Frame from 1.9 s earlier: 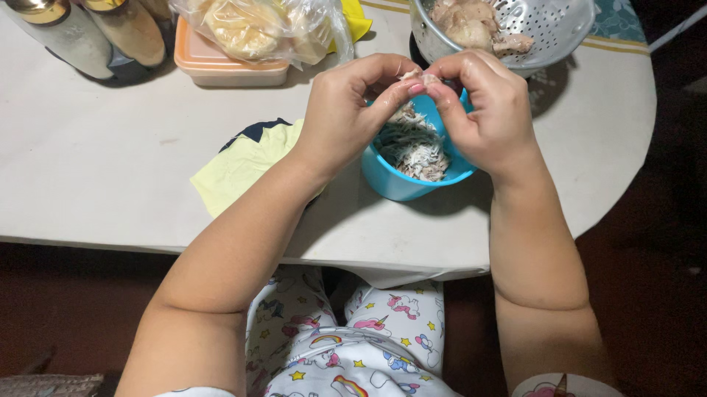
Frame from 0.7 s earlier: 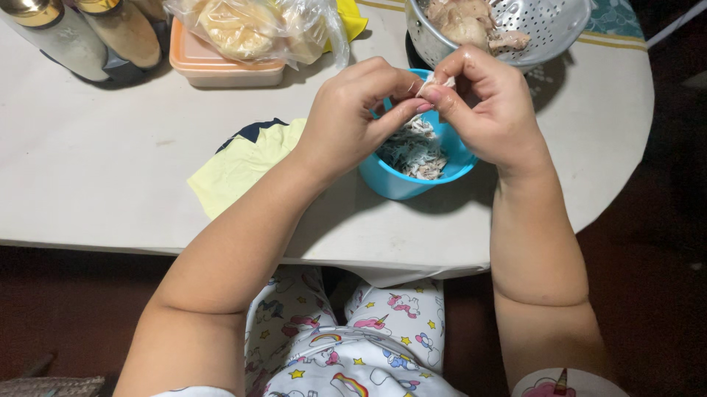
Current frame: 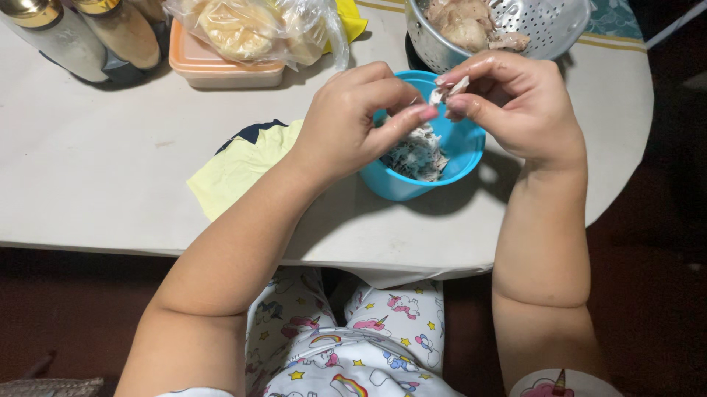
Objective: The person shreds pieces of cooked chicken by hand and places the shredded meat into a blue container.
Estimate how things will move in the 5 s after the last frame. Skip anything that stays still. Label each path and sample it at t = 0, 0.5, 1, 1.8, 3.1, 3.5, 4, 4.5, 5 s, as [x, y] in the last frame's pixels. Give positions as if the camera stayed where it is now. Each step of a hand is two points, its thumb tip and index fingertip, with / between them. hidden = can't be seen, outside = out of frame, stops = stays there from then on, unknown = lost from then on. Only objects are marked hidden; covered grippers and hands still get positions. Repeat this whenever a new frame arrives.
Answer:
small piece of cooked chicken meat: [447, 89] [433, 98] [433, 90] [429, 96] [429, 94] [423, 87] [430, 95] [438, 99] [437, 95]
left hand: [428, 122]/[412, 105] [423, 111]/[414, 97] [420, 113]/[415, 96] [423, 107]/[416, 91] [420, 109]/[417, 86] [413, 96]/[415, 82] [418, 102]/[413, 92] [423, 113]/[414, 106] [419, 104]/[413, 99]
right hand: [452, 106]/[448, 84] [438, 109]/[437, 93] [431, 97]/[436, 93] [434, 100]/[433, 96] [429, 103]/[435, 96] [434, 112]/[442, 101] [431, 112]/[449, 90] [436, 96]/[444, 98] [436, 99]/[443, 104]

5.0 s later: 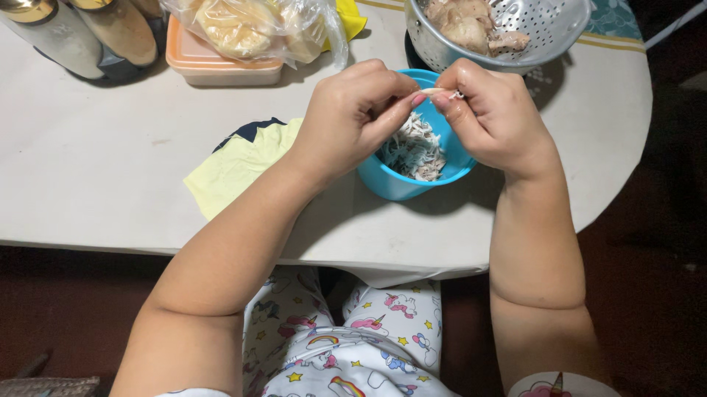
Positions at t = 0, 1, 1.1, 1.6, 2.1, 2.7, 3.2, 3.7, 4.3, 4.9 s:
small piece of cooked chicken meat: [437, 93] [422, 79] [423, 80] [432, 90] [435, 104] [392, 102] [421, 91] [423, 89] [415, 98] [425, 89]
left hand: [419, 102]/[413, 96] [409, 87]/[402, 79] [411, 91]/[404, 80] [413, 98]/[408, 88] [418, 111]/[408, 99] [419, 116]/[396, 92] [421, 110]/[414, 74] [409, 100]/[409, 83] [403, 107]/[396, 99] [415, 99]/[414, 76]
right hand: [436, 96]/[443, 101] [443, 95]/[448, 94] [427, 114]/[445, 105] [431, 96]/[434, 87] [444, 109]/[463, 95] [423, 122]/[437, 89] [428, 95]/[443, 89] [423, 91]/[436, 87] [424, 110]/[426, 92] [427, 84]/[432, 82]

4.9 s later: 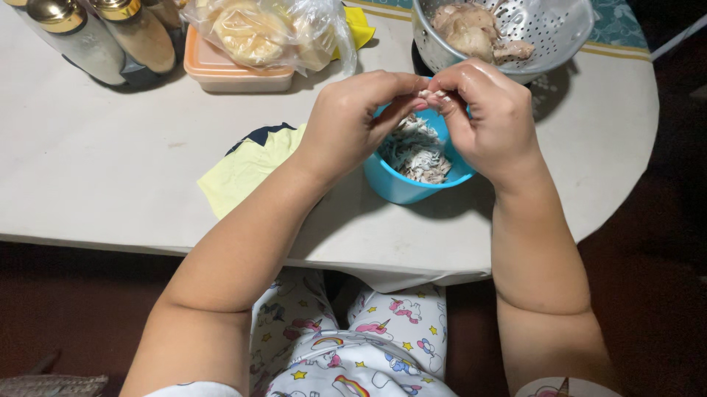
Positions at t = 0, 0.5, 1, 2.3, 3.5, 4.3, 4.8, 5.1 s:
small piece of cooked chicken meat: [432, 96] [457, 80] [439, 99] [433, 98] [430, 127] [445, 121] [429, 112] [429, 110]
left hand: [422, 105]/[422, 83] [409, 86]/[410, 63] [425, 115]/[419, 97] [419, 107]/[410, 109] [426, 131]/[418, 122] [421, 138]/[425, 122] [420, 122]/[414, 113] [421, 123]/[413, 110]
right hand: [434, 91]/[439, 89] [460, 73]/[466, 72] [443, 97]/[445, 92] [443, 103]/[445, 94] [444, 120]/[446, 112] [442, 116]/[460, 106] [443, 113]/[440, 105] [438, 110]/[441, 102]

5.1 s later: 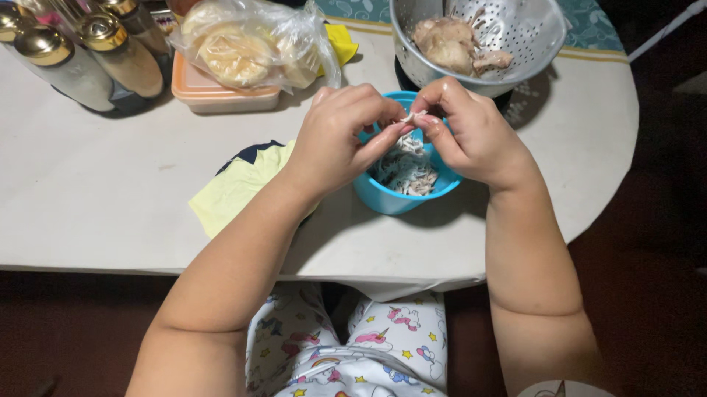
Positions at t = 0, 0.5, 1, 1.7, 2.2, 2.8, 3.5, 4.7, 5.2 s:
small piece of cooked chicken meat: [411, 119] [406, 120] [405, 127] [400, 120] [405, 110] [389, 101] [395, 91] [406, 114] [433, 104]
left hand: [403, 132]/[395, 121] [403, 133]/[396, 122] [402, 138]/[392, 125] [399, 129]/[412, 98] [404, 121]/[402, 102] [394, 105]/[392, 90] [394, 98]/[392, 79] [405, 127]/[391, 119] [407, 121]/[384, 119]
right hand: [420, 119]/[423, 111] [413, 117]/[422, 112] [423, 118]/[439, 110] [410, 136]/[428, 110] [418, 109]/[424, 100] [437, 97]/[443, 102] [422, 128]/[419, 111] [413, 115]/[414, 102] [433, 105]/[442, 104]

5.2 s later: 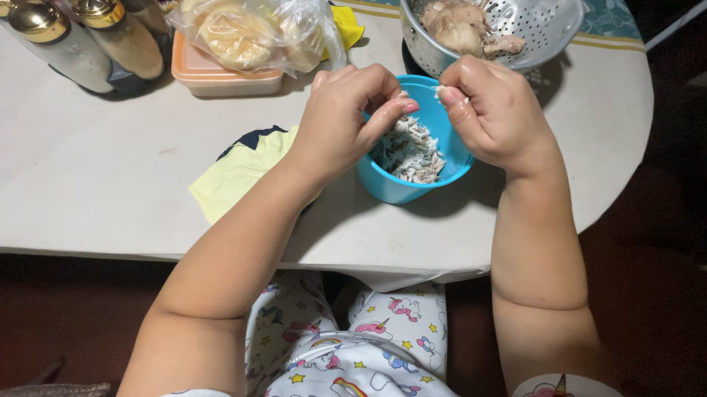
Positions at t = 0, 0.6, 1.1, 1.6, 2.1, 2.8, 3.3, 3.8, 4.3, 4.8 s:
small piece of cooked chicken meat: [441, 92] [431, 93] [434, 97] [423, 113] hidden hidden hidden hidden hidden hidden
left hand: [414, 108]/[390, 106] [404, 111]/[405, 93] [404, 110]/[400, 99] [405, 121]/[405, 107] [402, 103]/[405, 81] [392, 98]/[394, 66] [393, 107]/[391, 76] [394, 111]/[385, 68] [390, 113]/[385, 63] [381, 117]/[378, 64]
right hand: [440, 92]/[450, 91] [441, 96]/[440, 81] [438, 94]/[447, 92] [437, 104]/[443, 94] [419, 137]/[427, 124] [418, 125]/[422, 115] [428, 135]/[418, 112] [429, 147]/[414, 127] [439, 93]/[436, 79] [445, 155]/[433, 143]

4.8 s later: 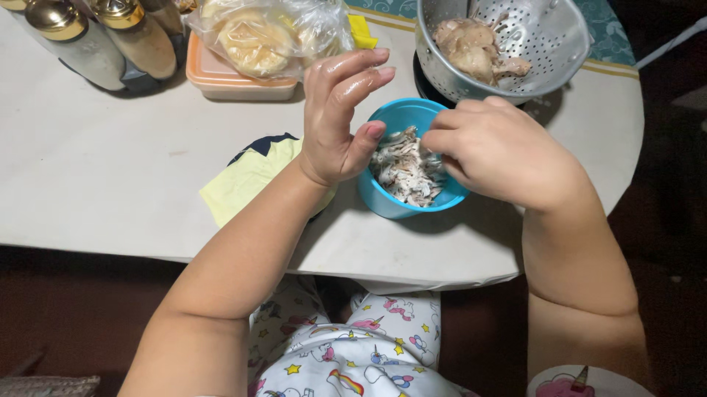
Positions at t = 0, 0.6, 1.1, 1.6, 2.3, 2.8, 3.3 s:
large chunk of cooked chicken: [471, 56] [471, 56] [479, 51] [488, 43] [506, 50] stops
left hand: [385, 125]/[384, 74] [395, 126]/[393, 79] [400, 122]/[397, 83] [403, 120]/[399, 84] [385, 125]/[383, 74] [374, 122]/[375, 68] [365, 142]/[375, 59]
right hand: [443, 163]/[432, 151] [502, 44]/[504, 31] [481, 77]/[467, 34] [486, 54]/[488, 10] outside [559, 22]/outside [474, 105]/[503, 53]

